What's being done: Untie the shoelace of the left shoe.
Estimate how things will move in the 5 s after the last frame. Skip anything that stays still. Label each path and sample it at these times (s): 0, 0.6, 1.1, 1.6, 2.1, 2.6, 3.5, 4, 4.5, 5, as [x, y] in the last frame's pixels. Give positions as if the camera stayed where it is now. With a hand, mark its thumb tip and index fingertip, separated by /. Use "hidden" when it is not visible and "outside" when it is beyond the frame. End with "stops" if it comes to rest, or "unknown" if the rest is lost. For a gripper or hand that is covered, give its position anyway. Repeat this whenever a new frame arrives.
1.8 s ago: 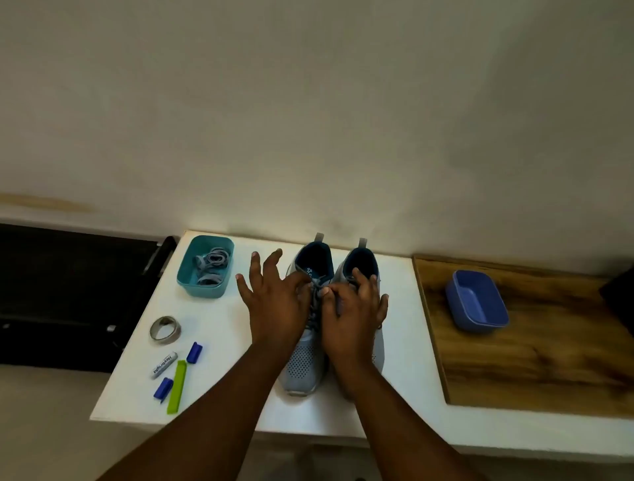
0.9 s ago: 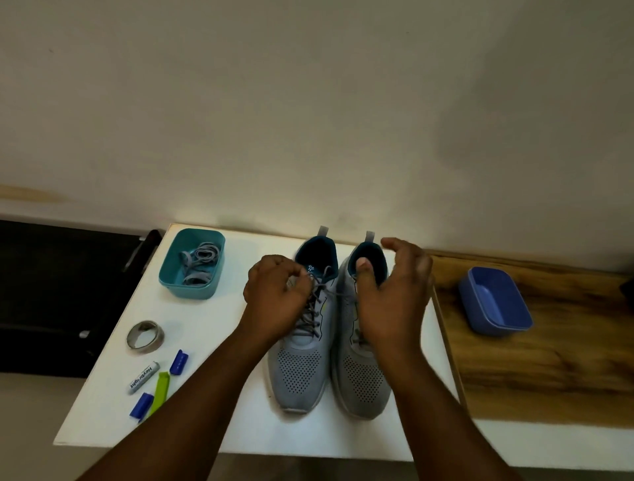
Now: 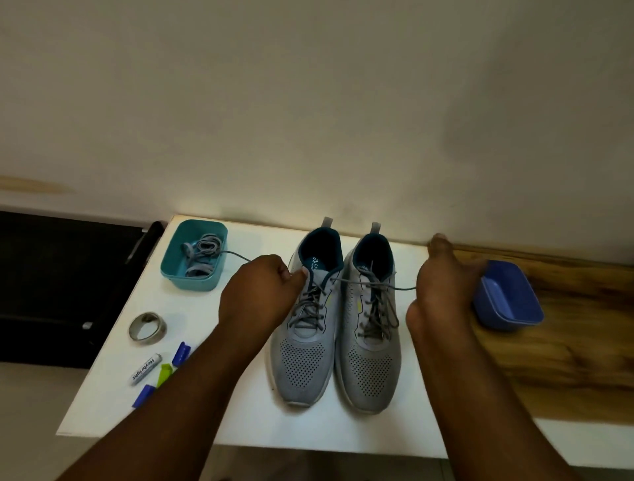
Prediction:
grey shoelace: [322, 294] [308, 298] [304, 296] [318, 296] [310, 303] [312, 295] [317, 300] [302, 309] [316, 305] [299, 307]
left hand: [303, 266]/[283, 285] [309, 268]/[297, 287] [296, 266]/[287, 285] [293, 268]/[281, 289] [297, 268]/[284, 291] [286, 268]/[274, 288] [307, 275]/[307, 257] [271, 249]/[276, 260] [310, 270]/[309, 268] [254, 261]/[227, 249]
right hand: [444, 235]/[470, 244] [315, 287]/[312, 279] [314, 279]/[314, 267] [376, 277]/[384, 268] [326, 270]/[323, 268] [376, 264]/[377, 263] [339, 277]/[327, 263] [336, 276]/[323, 265] [337, 276]/[324, 268] [322, 280]/[318, 266]

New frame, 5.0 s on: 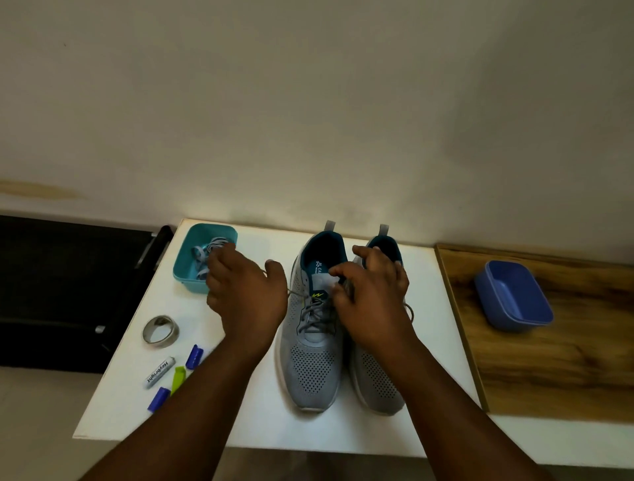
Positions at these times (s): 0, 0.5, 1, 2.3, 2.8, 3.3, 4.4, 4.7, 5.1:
grey shoelace: [312, 309] [317, 310] [317, 309] [329, 314] [328, 313] [325, 314] [315, 317] [329, 316] [320, 315]
left hand: [267, 264]/[240, 252] [300, 264]/[285, 289] [300, 265]/[285, 293] [326, 282]/[321, 282] [329, 287]/[326, 281] [315, 284]/[315, 265] [318, 276]/[297, 297] [333, 287]/[329, 276] [311, 270]/[298, 263]
right hand: [335, 281]/[330, 268] [336, 289]/[337, 281] [338, 280]/[332, 278] [342, 284]/[330, 271] [353, 283]/[339, 270] [355, 281]/[338, 270] [323, 297]/[318, 280] [350, 288]/[340, 270] [341, 290]/[330, 274]

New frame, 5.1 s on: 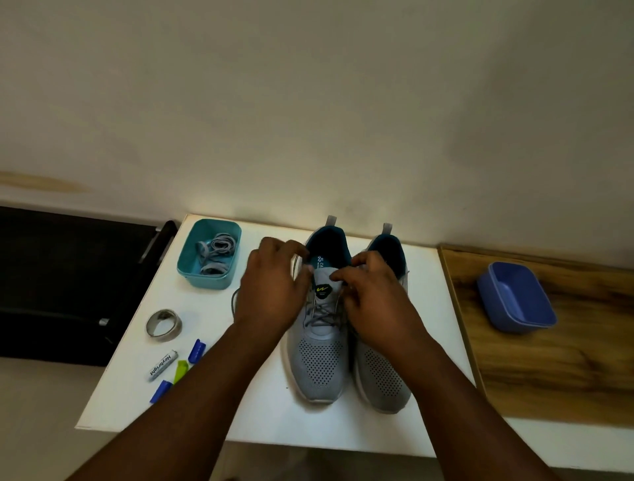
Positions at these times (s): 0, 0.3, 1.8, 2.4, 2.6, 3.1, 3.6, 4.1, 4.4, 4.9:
grey shoelace: [322, 312] [322, 312] [327, 310] [319, 310] [308, 306] [305, 306] [323, 313] [314, 311] [320, 313] [313, 308]
left hand: [315, 267]/[301, 260] [290, 268]/[278, 287] [305, 277]/[298, 273] [294, 267]/[286, 264] [274, 269]/[261, 254] [261, 252]/[252, 246] [319, 285]/[314, 268] [310, 271]/[296, 291] [302, 271]/[291, 290] [304, 270]/[292, 288]
right hand: [344, 288]/[333, 272] [351, 284]/[346, 287] [355, 280]/[341, 272] [353, 280]/[339, 273] [354, 281]/[340, 274] [352, 279]/[338, 274] [343, 282]/[336, 270] [330, 289]/[326, 288] [351, 294]/[355, 274] [319, 295]/[319, 291]

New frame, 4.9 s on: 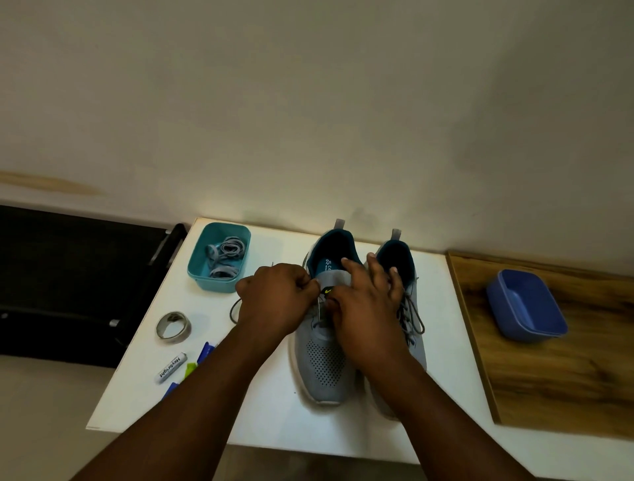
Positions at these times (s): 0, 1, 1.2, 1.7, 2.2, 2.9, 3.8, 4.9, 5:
grey shoelace: [322, 313] [342, 315] [341, 315] [333, 320] [349, 318] [339, 317] [330, 313] [306, 312] [321, 314]
left hand: [313, 274]/[301, 293] [307, 274]/[295, 296] [307, 274]/[296, 295] [311, 273]/[300, 295] [310, 270]/[303, 283] [331, 302]/[325, 294] [331, 313]/[325, 299] [270, 274]/[259, 253] [305, 292]/[306, 261]
right hand: [329, 300]/[328, 295] [419, 275]/[428, 277] [396, 293]/[403, 282] [346, 318]/[346, 302] [415, 233]/[418, 238] [348, 293]/[339, 278] [343, 297]/[337, 293] [355, 281]/[353, 275] [354, 281]/[352, 275]

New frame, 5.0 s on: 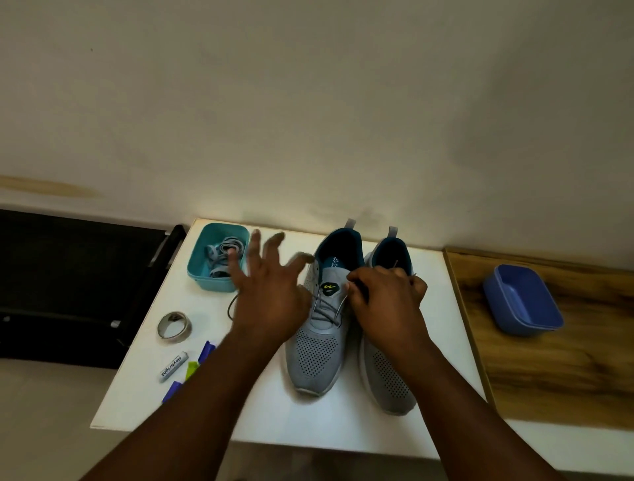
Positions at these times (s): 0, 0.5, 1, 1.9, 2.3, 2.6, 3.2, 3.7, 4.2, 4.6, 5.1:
grey shoelace: [320, 311] [329, 313] [301, 310] [331, 305] [332, 305] [319, 307] [335, 307] [332, 311] [343, 313] [321, 312] [322, 310]
left hand: [303, 289]/[304, 259] [325, 294]/[322, 289] [264, 267]/[250, 258] [307, 276]/[292, 299] [309, 274]/[296, 297] [312, 274]/[299, 299] [312, 272]/[300, 297] [309, 274]/[295, 298] [329, 285]/[326, 281] [323, 277]/[295, 299] [311, 278]/[298, 299]
right hand: [352, 278]/[350, 272] [355, 280]/[348, 270] [347, 282]/[344, 268] [346, 292]/[349, 277] [375, 290]/[380, 275] [328, 300]/[327, 289] [376, 290]/[378, 266] [373, 285]/[371, 280] [386, 288]/[386, 266] [323, 306]/[318, 300] [343, 303]/[345, 286]

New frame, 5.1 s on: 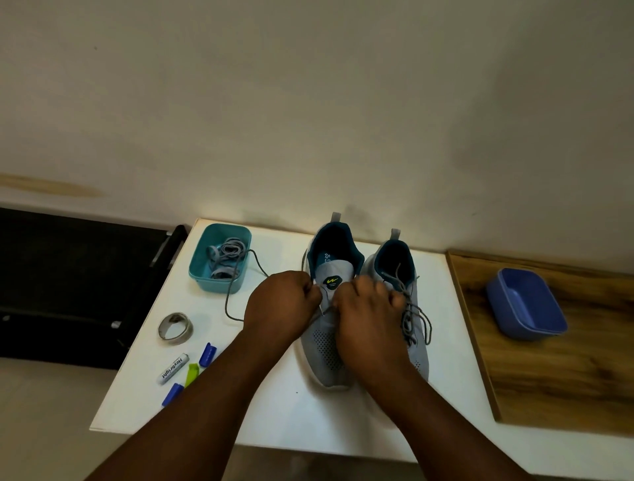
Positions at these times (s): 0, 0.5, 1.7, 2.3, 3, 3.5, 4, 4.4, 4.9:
grey shoelace: [325, 312] [323, 312] [331, 311] [330, 313] [356, 299] [353, 305] [414, 289] [411, 295] [407, 301]
left hand: [313, 280]/[301, 302] [315, 283]/[303, 304] [319, 284]/[307, 305] [318, 284]/[304, 305] [321, 286]/[309, 306] [318, 286]/[305, 307] [318, 287]/[308, 304] [325, 295]/[313, 313] [313, 289]/[306, 309]
right hand: [346, 306]/[348, 288] [332, 308]/[328, 302] [338, 309]/[335, 299] [338, 305]/[337, 300] [371, 283]/[366, 275] [370, 294]/[370, 275] [342, 312]/[337, 301] [336, 312]/[327, 301] [330, 311]/[325, 311]

